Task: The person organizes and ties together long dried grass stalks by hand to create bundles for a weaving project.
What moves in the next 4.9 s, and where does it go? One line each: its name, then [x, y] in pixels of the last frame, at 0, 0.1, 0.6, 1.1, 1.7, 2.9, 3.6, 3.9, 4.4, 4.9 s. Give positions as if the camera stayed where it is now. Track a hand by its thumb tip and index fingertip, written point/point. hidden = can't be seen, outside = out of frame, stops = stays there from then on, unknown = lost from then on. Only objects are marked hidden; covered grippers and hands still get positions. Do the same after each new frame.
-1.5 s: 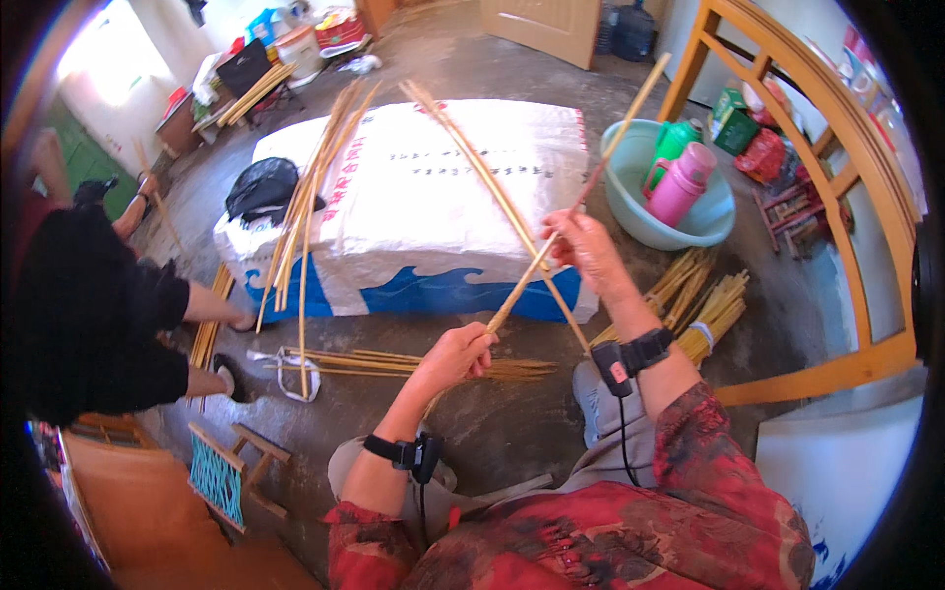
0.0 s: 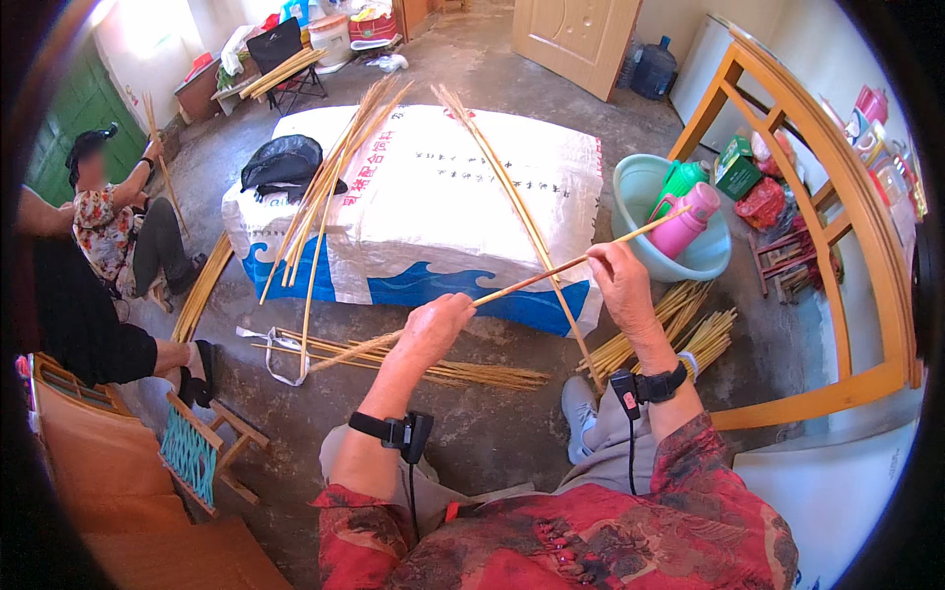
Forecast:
single dried grass stalk: [520, 285] [524, 285] [559, 285] [582, 132] [519, 156] hidden hidden hidden hidden hidden
left hand: [471, 311]/[463, 311] [472, 311]/[466, 309] [473, 306]/[472, 284] [466, 317]/[461, 307] [471, 342]/[464, 336] [474, 355]/[471, 346] [475, 359]/[469, 351] [469, 362]/[463, 353] [470, 360]/[464, 351] [474, 356]/[466, 347]
right hand: [594, 263]/[594, 257] [613, 261]/[609, 249] [693, 285]/[686, 273] [663, 230]/[657, 224] [551, 202]/[552, 204] [522, 225]/[533, 219] [522, 235]/[531, 224] [511, 228]/[523, 216] [518, 231]/[531, 216] [531, 247]/[539, 235]

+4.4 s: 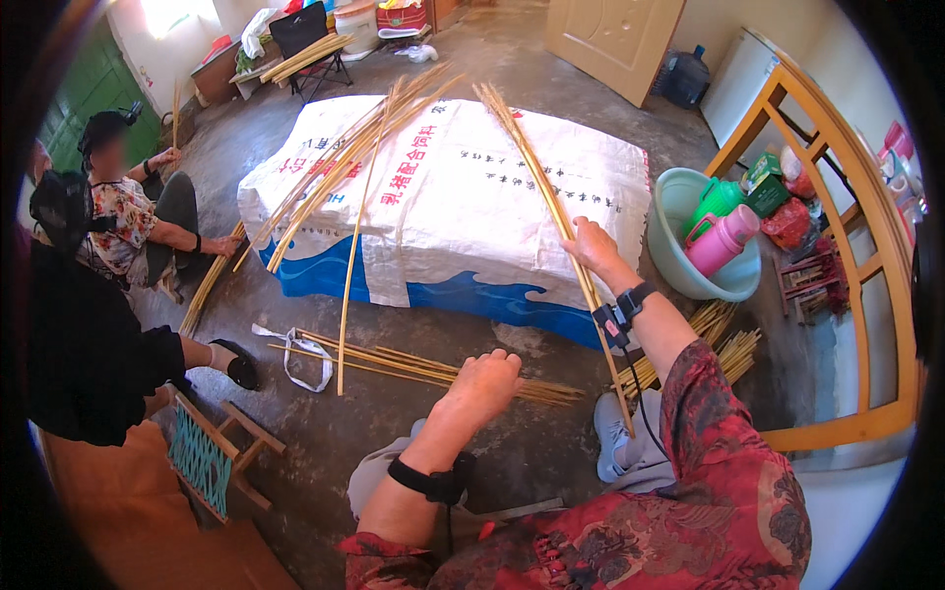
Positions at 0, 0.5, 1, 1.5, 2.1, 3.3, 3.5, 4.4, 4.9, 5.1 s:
bunch of dried grass stalks: [563, 224] [564, 223] [521, 177] [531, 164] [610, 141] [553, 203] [545, 189] [540, 196] [599, 183] [652, 213]
bunch of dried grass stalks: [341, 165] [341, 165] [341, 165] [341, 165] [341, 165] [353, 167] [361, 162] [379, 138] [342, 127] [330, 143]
left hand: [518, 382]/[511, 372] [522, 378]/[513, 367] [521, 373]/[513, 362] [515, 366]/[508, 355] [505, 361]/[500, 352] [343, 306]/[336, 305] [336, 270]/[333, 274] [327, 222]/[320, 210] [311, 211]/[304, 209] [344, 177]/[336, 183]
right hand: [566, 245]/[578, 229] [575, 261]/[583, 249] [523, 191]/[531, 182] [517, 154]/[527, 165] [630, 153]/[635, 153] [592, 233]/[588, 219] [575, 227]/[577, 214] [562, 243]/[567, 233] [596, 206]/[595, 206] [627, 213]/[621, 214]

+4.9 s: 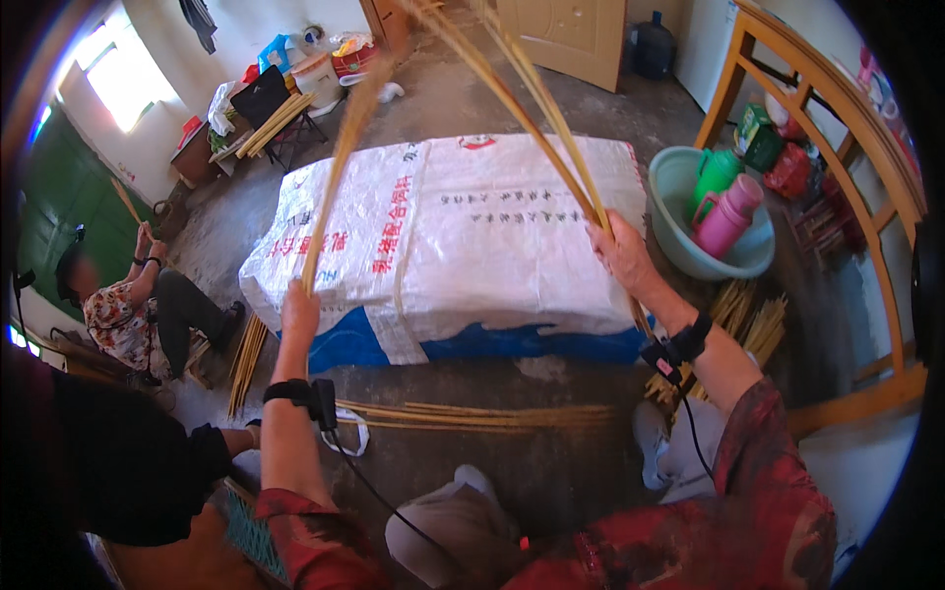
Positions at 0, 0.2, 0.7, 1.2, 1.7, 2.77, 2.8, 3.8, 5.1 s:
bunch of dried grass stalks: [594, 204] [653, 233] [611, 298] [594, 355] [790, 267] [684, 321] [678, 324] [520, 303] [676, 284]
bunch of dried grass stalks: [328, 199] [317, 235] [574, 293] [542, 338] [472, 276] [438, 429] [438, 428] [464, 421] [464, 421]
left hand: [319, 288]/[312, 287] [336, 261]/[330, 268] [613, 351]/[612, 350] [631, 391]/[629, 384] [417, 370]/[407, 365] [367, 425]/[368, 422] [368, 425]/[369, 421] [590, 357]/[588, 356] [565, 343]/[569, 332]
right hand: [595, 230]/[595, 228] [625, 240]/[619, 240] [599, 317]/[574, 295] [593, 389]/[576, 374] [763, 278]/[758, 263] [659, 348]/[655, 338] [655, 348]/[651, 340] [570, 442]/[568, 419] [642, 295]/[642, 290]

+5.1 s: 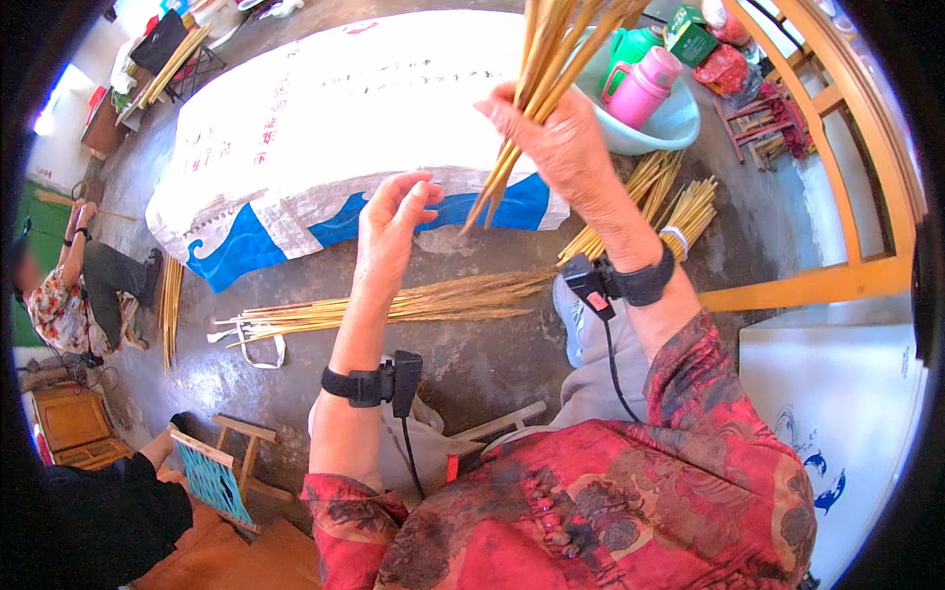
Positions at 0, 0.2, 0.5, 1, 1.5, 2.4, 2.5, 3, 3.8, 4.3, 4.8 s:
bunch of dried grass stalks: [534, 96] [497, 116] [481, 162] [487, 152] [495, 128] [472, 133] [452, 135] [442, 152] [444, 155] [448, 170] [461, 170]
left hand: [424, 188]/[432, 180] [445, 187]/[441, 166] [478, 202]/[452, 168] [466, 206]/[443, 171] [478, 215]/[454, 185] [500, 218]/[496, 213] [493, 217]/[493, 217] [479, 214]/[507, 223] [471, 220]/[493, 223] [468, 218]/[487, 219] [483, 225]/[494, 230]
right hand: [490, 107]/[496, 109] [469, 157]/[478, 153] [461, 188]/[458, 180] [462, 191]/[462, 185] [481, 181]/[483, 180] [448, 196]/[451, 189] [451, 197]/[444, 174] [465, 181]/[469, 182] [459, 190]/[454, 187] [471, 170]/[453, 172] [467, 172]/[465, 182]

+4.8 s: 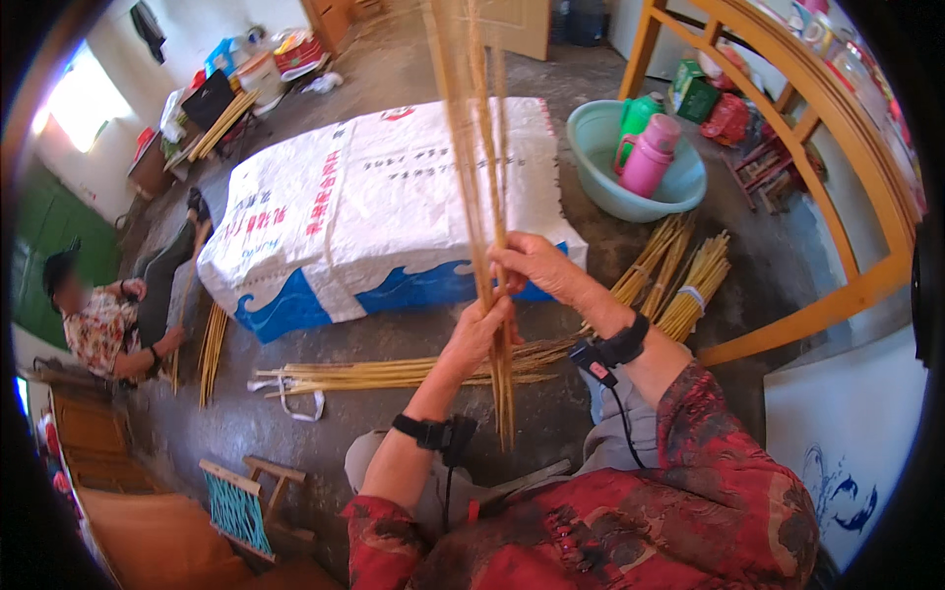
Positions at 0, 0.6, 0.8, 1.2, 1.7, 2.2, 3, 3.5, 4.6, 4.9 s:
bunch of dried grass stalks: [489, 251] [513, 259] [550, 231] [619, 201] [680, 206] [650, 206] [587, 190] [508, 190] [509, 203] [549, 187]
small bunch of dried grass stalks: hidden [486, 222] [513, 236] [437, 230] [409, 345] [416, 371] hidden hidden hidden hidden
left hand: [507, 297]/[518, 301] [514, 295]/[522, 305] [514, 299]/[518, 309] [425, 282]/[419, 286] [348, 350]/[346, 352] [337, 378]/[340, 372] [532, 337]/[540, 328] [491, 305]/[485, 290] [461, 290]/[479, 317] [487, 537]/[631, 551]
right hand: [493, 252]/[492, 260] [520, 245]/[511, 252] [539, 220]/[526, 226] [609, 171]/[597, 171] [687, 167]/[676, 163] [650, 168]/[637, 166] [578, 178]/[559, 182] [494, 225]/[484, 232] [485, 238]/[479, 246] [522, 203]/[508, 209]

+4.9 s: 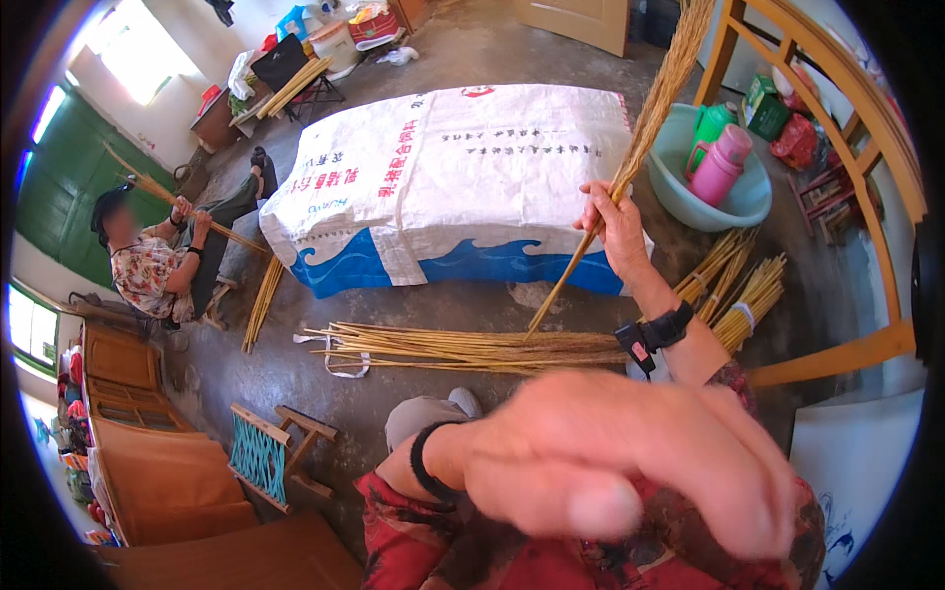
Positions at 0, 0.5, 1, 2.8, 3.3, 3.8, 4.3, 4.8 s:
bunch of dried grass stalks: [623, 177] [653, 177] [680, 163] [688, 172] [597, 192] [500, 191] [488, 231] [461, 237]
right hand: [596, 189]/[581, 193] [631, 184]/[612, 185] [643, 181]/[627, 182] [660, 178]/[644, 177] [581, 226]/[562, 233] [531, 249]/[527, 259] [507, 285]/[506, 274] [502, 277]/[508, 269]

